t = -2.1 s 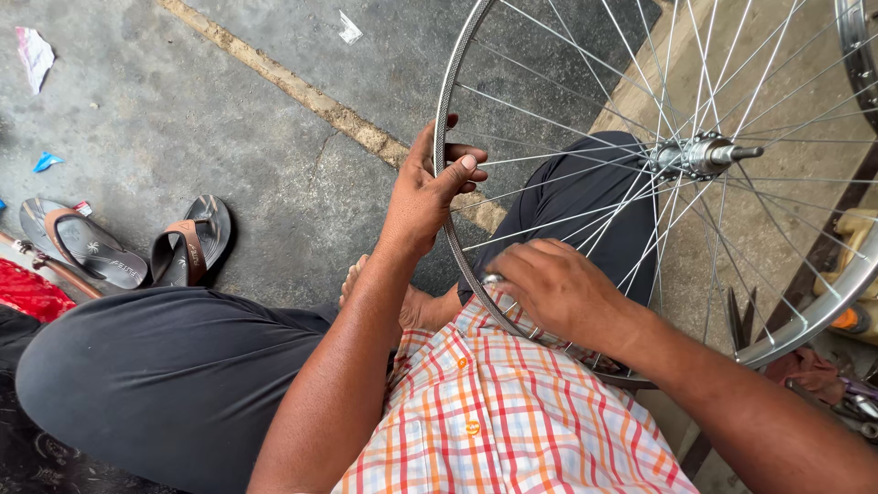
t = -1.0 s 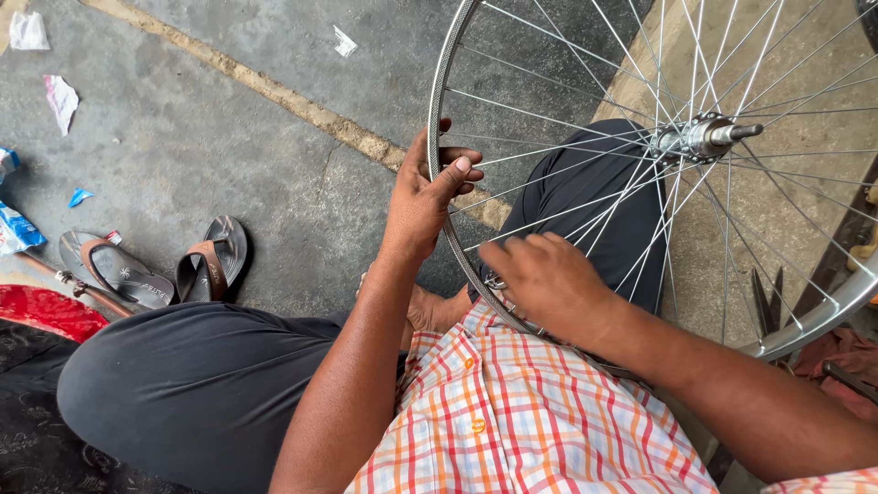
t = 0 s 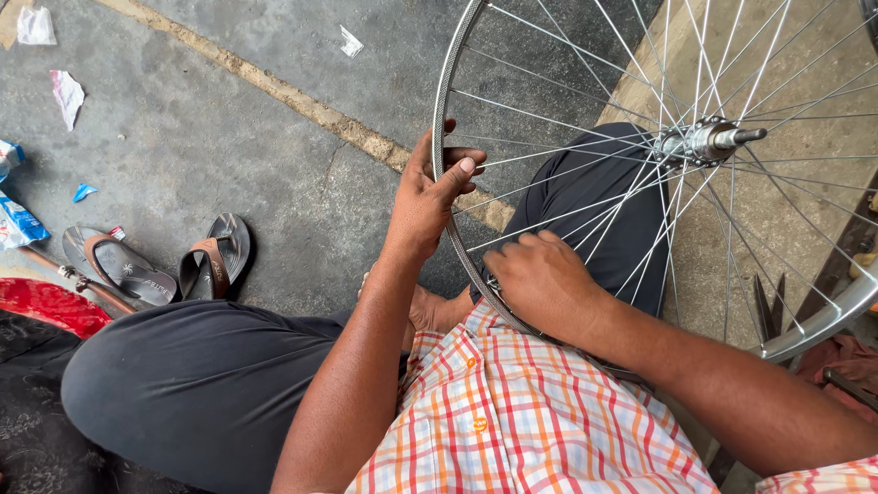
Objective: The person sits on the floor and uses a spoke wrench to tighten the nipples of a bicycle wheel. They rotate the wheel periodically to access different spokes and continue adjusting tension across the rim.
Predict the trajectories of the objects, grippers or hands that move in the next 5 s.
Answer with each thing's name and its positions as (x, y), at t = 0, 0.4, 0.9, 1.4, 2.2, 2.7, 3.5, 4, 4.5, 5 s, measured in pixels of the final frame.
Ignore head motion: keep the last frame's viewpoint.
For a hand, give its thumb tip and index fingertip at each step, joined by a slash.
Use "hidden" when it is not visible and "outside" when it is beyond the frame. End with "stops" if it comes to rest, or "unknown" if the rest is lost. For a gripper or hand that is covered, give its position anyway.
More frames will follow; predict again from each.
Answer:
silver spoked bicycle wheel: (689, 144) (686, 146) (679, 145) (667, 146) (672, 145) (675, 146) (675, 146) (677, 150) (672, 166) (666, 163)
small round metal spoke wrench: (492, 284) (488, 270) (501, 238) (475, 255) (478, 255) (483, 254) (485, 254) (482, 260) (460, 240) (464, 242)
left hand: (472, 162)/(449, 124) (456, 158)/(441, 127) (458, 173)/(434, 125) (461, 167)/(434, 121) (464, 166)/(433, 119) (467, 168)/(437, 121) (467, 167)/(439, 119) (465, 168)/(438, 120) (459, 177)/(441, 140) (455, 171)/(439, 135)
right hand: (499, 284)/(498, 268) (498, 291)/(488, 267) (513, 255)/(497, 240) (491, 270)/(480, 245) (493, 278)/(484, 248) (487, 270)/(476, 230) (493, 272)/(487, 241) (493, 266)/(480, 235) (469, 253)/(465, 224) (485, 242)/(477, 222)

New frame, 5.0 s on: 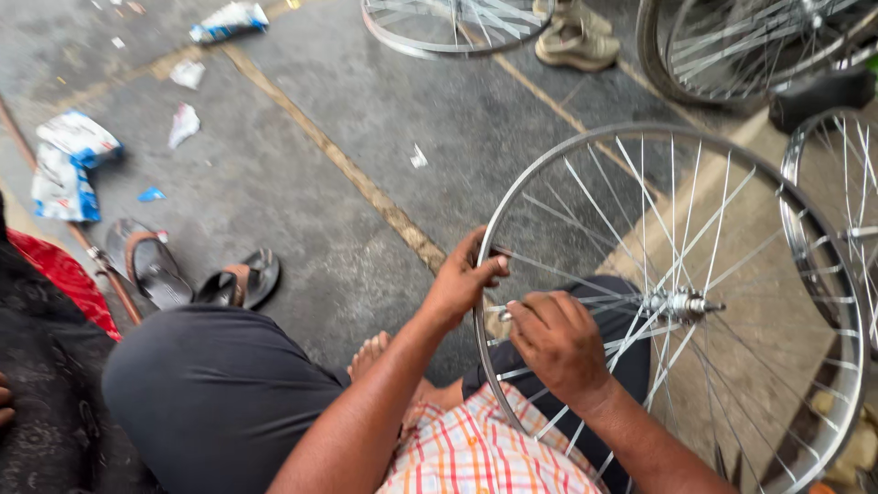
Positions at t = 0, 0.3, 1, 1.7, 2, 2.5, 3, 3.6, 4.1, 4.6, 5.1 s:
silver spoked bicycle wheel: (671, 303) (675, 298) (689, 297) (678, 303) (651, 287) (633, 267) (688, 313) (681, 296) (681, 293) (681, 291) (676, 285)
small round metal spoke wrench: (502, 316) (502, 328) (512, 333) (494, 316) (496, 299) (520, 312) (511, 315) (508, 309) (520, 290) (512, 335) (510, 330)
left hand: (500, 260)/(492, 230) (501, 254)/(492, 222) (514, 256)/(502, 225) (514, 268)/(507, 246) (498, 262)/(491, 232) (525, 267)/(519, 249) (513, 262)/(516, 248) (505, 248)/(511, 236) (506, 250)/(509, 234) (507, 252)/(511, 235) (511, 260)/(504, 244)
right hand: (519, 321)/(518, 302) (502, 331)/(501, 318) (515, 355)/(517, 321) (506, 325)/(505, 316) (499, 321)/(502, 298) (516, 314)/(523, 295) (517, 342)/(522, 318) (502, 328)/(507, 286) (526, 298)/(525, 275) (519, 344)/(516, 327) (515, 357)/(517, 328)

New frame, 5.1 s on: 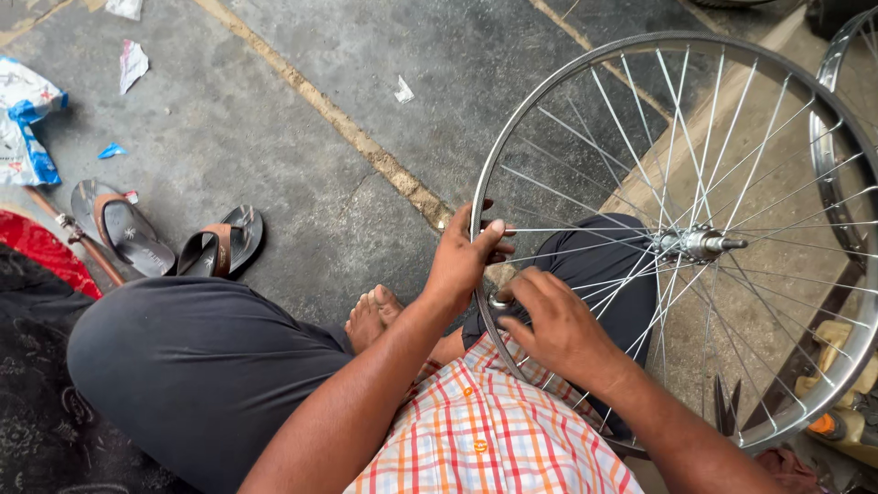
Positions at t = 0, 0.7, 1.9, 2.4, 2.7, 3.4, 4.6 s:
silver spoked bicycle wheel: (680, 244) (685, 260) (686, 260) (688, 261) (689, 260) (685, 258) (689, 264)
small round metal spoke wrench: (499, 299) (497, 267) (502, 264) (504, 266) (501, 269) (498, 261) (502, 296)
left hand: (499, 222)/(493, 205) (486, 209)/(501, 197) stops
right hand: (505, 328)/(507, 298) (498, 273)/(513, 232) (501, 285)/(510, 267) (498, 272)/(520, 239) (495, 287)/(508, 259) (492, 277)/(504, 261) (497, 307)/(506, 273)

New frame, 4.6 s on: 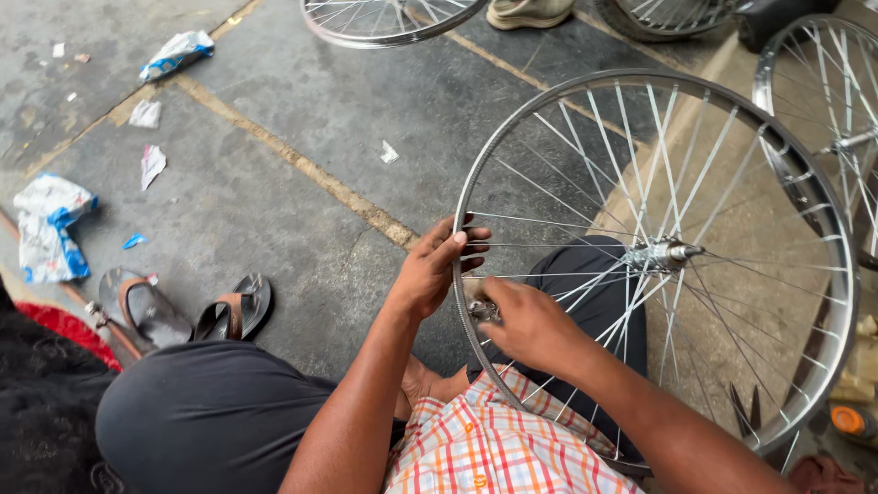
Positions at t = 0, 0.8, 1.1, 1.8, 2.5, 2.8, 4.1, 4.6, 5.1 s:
small round metal spoke wrench: (483, 312) (477, 310) (481, 307) (473, 314) (479, 305) (478, 291) (480, 298) stops
left hand: (460, 233)/(471, 216) (459, 232)/(469, 215) (460, 232)/(470, 216) (457, 236)/(468, 218) (467, 253)/(465, 213) (461, 249)/(459, 214) stops
right hand: (481, 323)/(483, 289) (477, 323)/(480, 293) (484, 325)/(491, 308) (479, 329)/(483, 307) (481, 324)/(481, 291) (492, 300)/(480, 284) (483, 316)/(488, 276) (485, 318)/(490, 293) (482, 316)/(482, 285)

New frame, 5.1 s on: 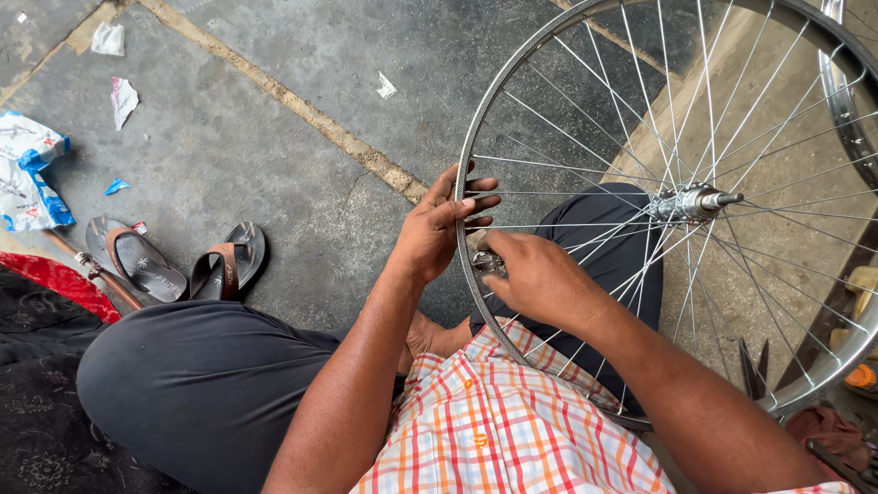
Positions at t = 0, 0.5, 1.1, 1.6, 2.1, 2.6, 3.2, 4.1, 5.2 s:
silver spoked bicycle wheel: (682, 204) (671, 206) (669, 204) (669, 207) (656, 203) (667, 204) (671, 206) (673, 202) (677, 201)
small round metal spoke wrench: (487, 261) (499, 276) (480, 261) (483, 265) (471, 264) (483, 265) (486, 268) (482, 263) (487, 290)
left hand: (469, 203)/(468, 165) (464, 188)/(463, 157) (483, 186)/(476, 161) (478, 183)/(472, 156) (467, 201)/(461, 150) (480, 199)/(471, 154) (484, 197)/(470, 152) (482, 195)/(470, 153) (479, 204)/(473, 171)
right hand: (486, 280)/(486, 247) (504, 283)/(501, 266) (487, 285)/(487, 254) (485, 272)/(486, 235) (479, 289)/(479, 262) (486, 284)/(492, 251) (488, 285)/(483, 236) (486, 279)/(488, 261) (496, 296)/(494, 281)

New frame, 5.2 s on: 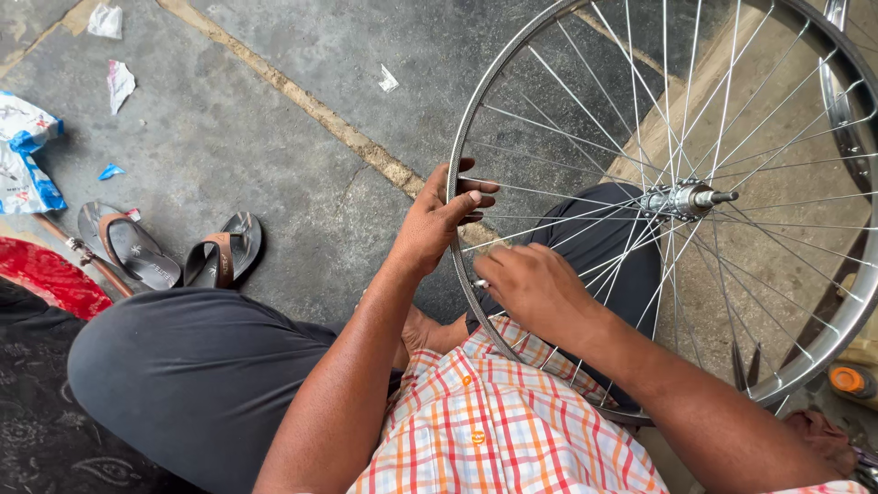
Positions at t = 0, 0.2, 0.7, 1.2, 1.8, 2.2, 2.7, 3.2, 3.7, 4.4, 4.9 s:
small round metal spoke wrench: (481, 284) (484, 279) (485, 285) (485, 287) (481, 287) (481, 286) (481, 283) (480, 283) (481, 282) (470, 218) (471, 265)
right hand: (490, 290)/(489, 275) (490, 300)/(491, 269) (491, 297)/(484, 255) (489, 301)/(482, 257) (486, 304)/(483, 273) (489, 299)/(483, 271) (491, 303)/(484, 271) (485, 303)/(479, 263) (484, 304)/(477, 267) (476, 228)/(482, 214) (475, 257)/(477, 247)

